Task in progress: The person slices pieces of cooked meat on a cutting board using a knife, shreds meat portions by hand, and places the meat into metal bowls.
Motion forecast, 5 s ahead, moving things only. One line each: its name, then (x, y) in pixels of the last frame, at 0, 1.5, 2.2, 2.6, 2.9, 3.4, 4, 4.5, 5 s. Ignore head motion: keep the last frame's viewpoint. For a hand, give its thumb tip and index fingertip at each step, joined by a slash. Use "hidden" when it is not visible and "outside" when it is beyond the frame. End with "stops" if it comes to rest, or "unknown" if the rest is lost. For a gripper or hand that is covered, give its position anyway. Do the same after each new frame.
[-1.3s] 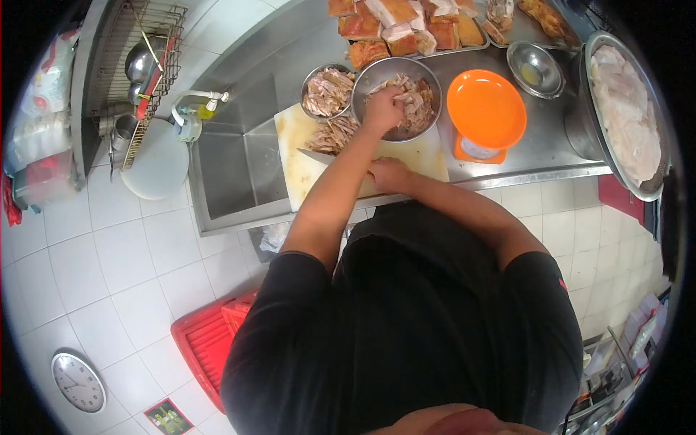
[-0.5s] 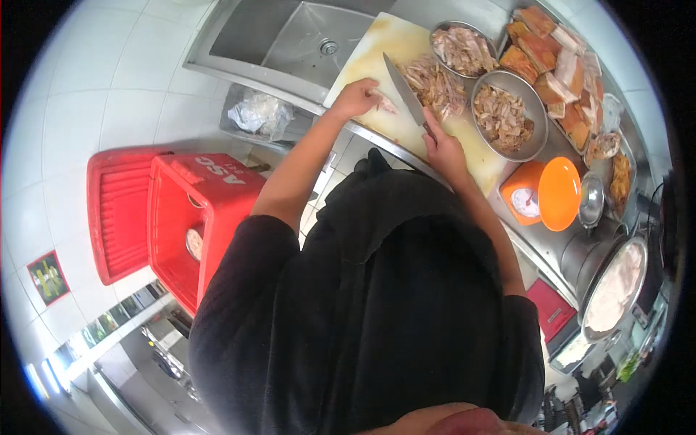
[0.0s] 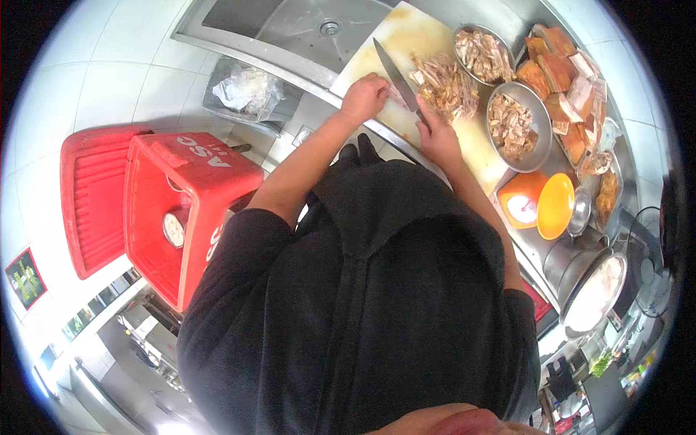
large kitchen knife: (403, 87) (429, 84) (425, 89) (438, 94) (425, 87) (418, 86) (431, 93) (401, 82) (390, 78)
ragged piece of cooked meat: hidden hidden hidden hidden hidden (519, 108) (390, 83) (382, 90) (380, 89)
left hand: (387, 91)/(387, 88) (356, 84)/(359, 78) (518, 145)/(524, 140) (523, 148)/(532, 138) (525, 136)/(530, 126) (516, 115)/(523, 98) (386, 83)/(388, 75) (379, 97)/(377, 95) (378, 99)/(377, 97)
right hand: (420, 123)/(418, 95) (437, 121)/(440, 94) (438, 137)/(435, 120) (442, 135)/(442, 118) (434, 130)/(434, 116) (439, 140)/(434, 129) (437, 128)/(442, 100) (407, 125)/(414, 96) (400, 121)/(402, 92)

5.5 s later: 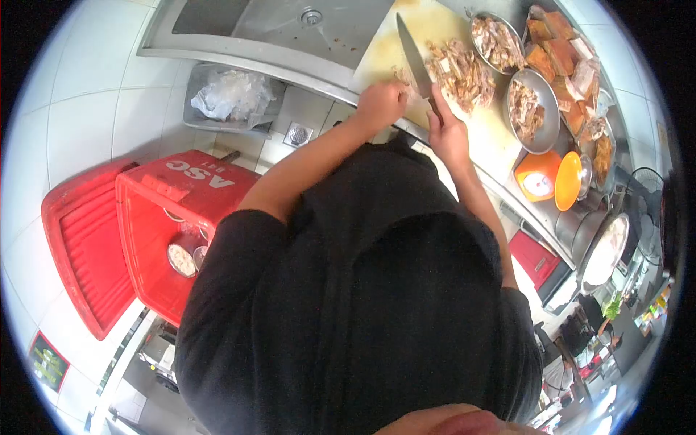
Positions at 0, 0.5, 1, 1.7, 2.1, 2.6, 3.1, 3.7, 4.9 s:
large kitchen knife: (419, 69) (431, 67) (426, 72) (444, 75) (421, 82) (459, 98) (466, 80) (473, 115) (430, 88)
pale slab of cooked meat: hidden hidden hidden hidden hidden hidden hidden (542, 104) (419, 88)
left hand: (404, 95)/(401, 94) (396, 96)/(392, 95) (387, 98)/(386, 92) (328, 89)/(330, 82) (332, 77)/(334, 71) (430, 68)/(437, 59) (528, 126)/(536, 128) (539, 95)/(542, 93) (409, 85)/(412, 82)
right hand: (431, 113)/(434, 83) (438, 115)/(449, 85) (432, 119)/(440, 90) (455, 113)/(459, 87) (439, 129)/(438, 102) (462, 132)/(468, 109) (475, 142)/(471, 123) (477, 140)/(474, 113) (451, 130)/(446, 101)

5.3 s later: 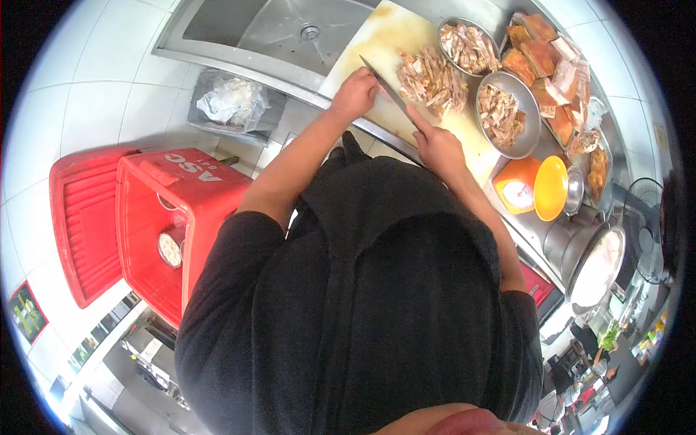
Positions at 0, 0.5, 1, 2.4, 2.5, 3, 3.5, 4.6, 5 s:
large kitchen knife: (394, 95) (388, 89) (392, 83) (415, 98) (427, 110) (417, 79) (425, 104) (382, 87) (408, 97)
small chunk of cooked meat: hidden hidden hidden hidden hidden (497, 126) (420, 87) hidden hidden
left hand: (375, 88)/(376, 87) (373, 88)/(375, 85) (372, 88)/(374, 86) (414, 81)/(420, 74) (461, 93)/(469, 87) (498, 119)/(505, 120) (412, 92)/(424, 86) (352, 87)/(354, 75) (406, 77)/(414, 63)
right hand: (414, 133)/(407, 104) (413, 130)/(404, 101) (410, 120)/(406, 92) (427, 133)/(421, 108) (427, 134)/(423, 111) (436, 133)/(431, 121) (432, 133)/(434, 107) (406, 126)/(399, 100) (422, 135)/(415, 108)

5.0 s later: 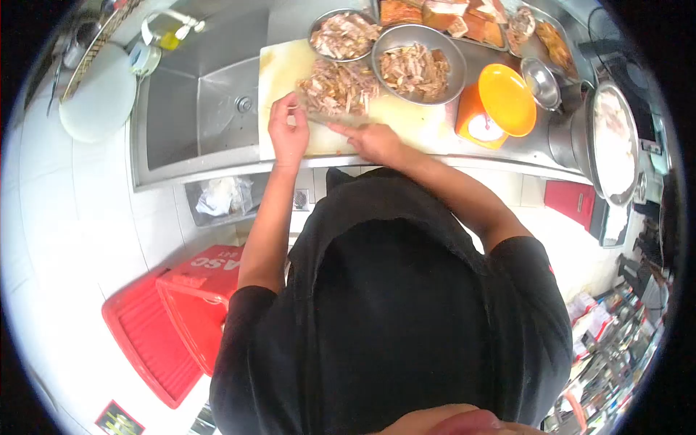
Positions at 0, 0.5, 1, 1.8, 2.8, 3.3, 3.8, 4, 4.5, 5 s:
large kitchen knife: (319, 121) (301, 105) (297, 97) (314, 113) (289, 132) (291, 130) (286, 136) (288, 130) (279, 141) (324, 93)
browned piece of cooked meat: hidden hidden hidden (300, 127) (312, 123) (307, 120) (311, 100) stops
left hand: (300, 109)/(296, 95) (433, 77)/(448, 75) (423, 77)/(432, 75) (287, 123)/(287, 123) (283, 134)/(284, 132) (282, 133)/(282, 131) (281, 134)/(281, 134) (280, 133)/(280, 132) (260, 147)/(260, 141) (263, 134)/(254, 128)
right hand: (353, 142)/(330, 125) (353, 135)/(347, 125) (354, 134)/(339, 123) (345, 132)/(329, 108) (324, 144)/(297, 126) (329, 144)/(303, 126) (327, 149)/(298, 134) (323, 145)/(299, 127) (315, 152)/(294, 137) (355, 119)/(341, 92)

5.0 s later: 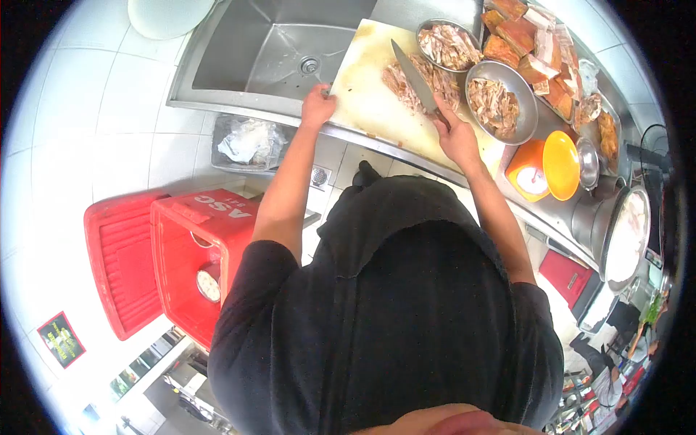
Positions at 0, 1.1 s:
large kitchen knife: (420, 87) (424, 103)
left hand: (334, 98)/(326, 88) (340, 84)/(337, 76)
right hand: (436, 123)/(436, 94) (440, 141)/(443, 112)

